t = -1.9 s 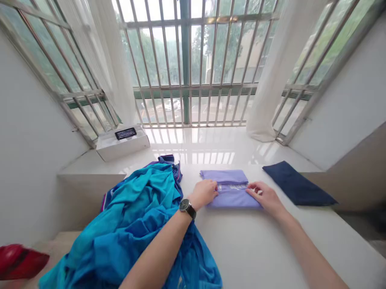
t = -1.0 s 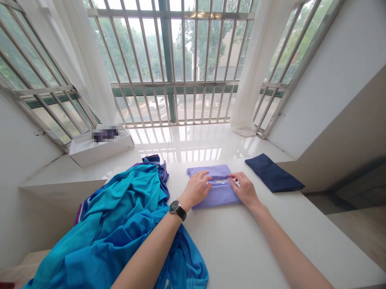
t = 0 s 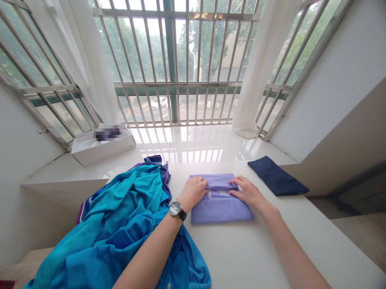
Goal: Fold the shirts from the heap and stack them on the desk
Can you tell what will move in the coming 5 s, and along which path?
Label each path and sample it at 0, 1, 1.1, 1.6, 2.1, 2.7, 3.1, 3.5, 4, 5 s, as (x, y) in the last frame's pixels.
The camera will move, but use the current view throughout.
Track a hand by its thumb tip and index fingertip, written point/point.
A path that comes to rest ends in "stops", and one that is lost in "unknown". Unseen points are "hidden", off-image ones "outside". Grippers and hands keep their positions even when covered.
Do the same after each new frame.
lavender shirt: (218, 197) (220, 200) (221, 202) (220, 202) (219, 197) (220, 194) (220, 207) stops
left hand: (207, 190)/(207, 186) (203, 188)/(206, 186) (204, 190)/(207, 189) (210, 192)/(208, 193) (208, 191)/(208, 189) (213, 200)/(215, 194) (205, 191)/(208, 190) (187, 180)/(192, 179) (195, 185)/(198, 183) (214, 197)/(213, 188)
right hand: (231, 190)/(229, 185) (233, 184)/(228, 183) (233, 186)/(228, 185) (233, 187)/(229, 185) (227, 201)/(227, 201) (230, 192)/(227, 191) (224, 211)/(228, 218) (237, 192)/(235, 189) (231, 198)/(230, 194) (237, 188)/(232, 185)

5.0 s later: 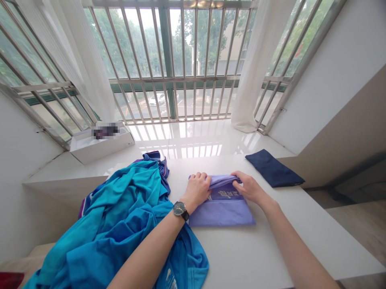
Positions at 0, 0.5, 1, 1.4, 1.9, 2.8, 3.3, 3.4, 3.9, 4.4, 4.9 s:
left hand: (212, 190)/(210, 182) (214, 191)/(210, 184) (212, 192)/(213, 189) (211, 192)/(214, 190) (202, 189)/(209, 189) (204, 197)/(209, 193) (205, 192)/(204, 195) (210, 197)/(206, 198) (210, 218)/(203, 205) (210, 205)/(206, 202) (207, 202)/(200, 199)
right hand: (234, 181)/(229, 178) (229, 189)/(228, 184) (233, 189)/(229, 188) (233, 190)/(230, 189) (232, 190)/(231, 189) (235, 192)/(231, 192) (236, 191)/(235, 193) (235, 190)/(236, 193) (237, 212)/(236, 205) (233, 200)/(238, 201) (231, 193)/(233, 196)

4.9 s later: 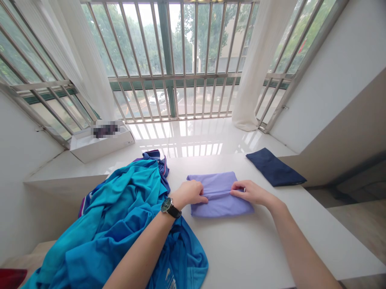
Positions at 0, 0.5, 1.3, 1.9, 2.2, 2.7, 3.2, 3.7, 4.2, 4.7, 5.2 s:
lavender shirt: (218, 194) (217, 193) (218, 191) (218, 190) (218, 190) (218, 189) (218, 188) (218, 188) (216, 188) (212, 188) (213, 188)
left hand: (207, 201)/(200, 198) (205, 196)/(199, 196) (205, 195)/(199, 193) (205, 195)/(200, 194) (205, 194)/(200, 193) (204, 191)/(199, 191) (201, 188)/(197, 189) (227, 200)/(224, 183) (225, 200)/(220, 181) (189, 186)/(190, 183) (221, 198)/(215, 180)
right hand: (231, 192)/(234, 196) (229, 190)/(234, 193) (229, 190)/(230, 192) (229, 193)/(231, 193) (229, 190)/(231, 191) (228, 187)/(234, 189) (228, 186)/(241, 191) (229, 185)/(242, 192) (219, 187)/(220, 174) stops

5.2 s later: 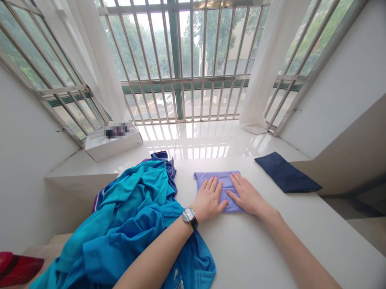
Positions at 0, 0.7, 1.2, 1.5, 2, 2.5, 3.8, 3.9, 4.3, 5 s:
lavender shirt: (220, 191) (221, 192) (230, 198) stops
left hand: (228, 202)/(222, 183) (191, 177)/(197, 172) (196, 182)/(204, 181) (200, 184)/(205, 183) (202, 184)/(205, 182) (204, 183)/(206, 183) (203, 186)/(208, 185) (203, 186)/(207, 185) (206, 181)/(208, 181) (204, 186)/(207, 185)
right hand: (227, 191)/(229, 176) (223, 190)/(222, 176) (233, 199)/(229, 182) stops

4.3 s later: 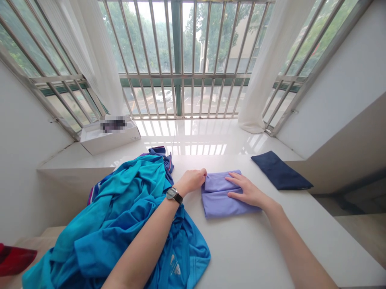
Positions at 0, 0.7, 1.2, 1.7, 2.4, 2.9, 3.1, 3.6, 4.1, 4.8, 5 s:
left hand: (204, 177)/(205, 177) (201, 181)/(204, 180) (206, 177)/(209, 173) (203, 179)/(208, 176) (202, 178)/(207, 175) (198, 176)/(205, 179) (193, 173)/(199, 177) (222, 200)/(218, 180) (223, 192)/(223, 180) (218, 184)/(217, 179) (217, 187)/(212, 173)

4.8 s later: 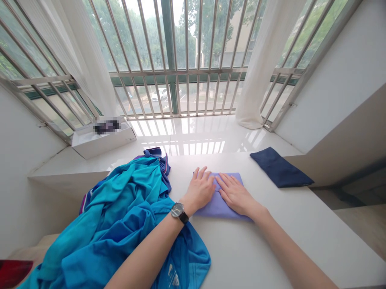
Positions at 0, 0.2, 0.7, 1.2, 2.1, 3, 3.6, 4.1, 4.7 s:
lavender shirt: (221, 194) (220, 195) (221, 195) (219, 196) outside (225, 217) (227, 215) (229, 215) outside
left hand: (216, 185)/(215, 180) (215, 188)/(210, 173) (213, 187)/(204, 172) (214, 188)/(215, 186) outside (214, 186)/(211, 178) (225, 210)/(220, 187) (223, 269)/(223, 217) outside
right hand: (220, 191)/(215, 178) (220, 191)/(216, 178) (223, 188)/(229, 172) (228, 195)/(224, 178) outside (228, 184)/(228, 179) (225, 207)/(221, 186) (250, 268)/(235, 221) outside

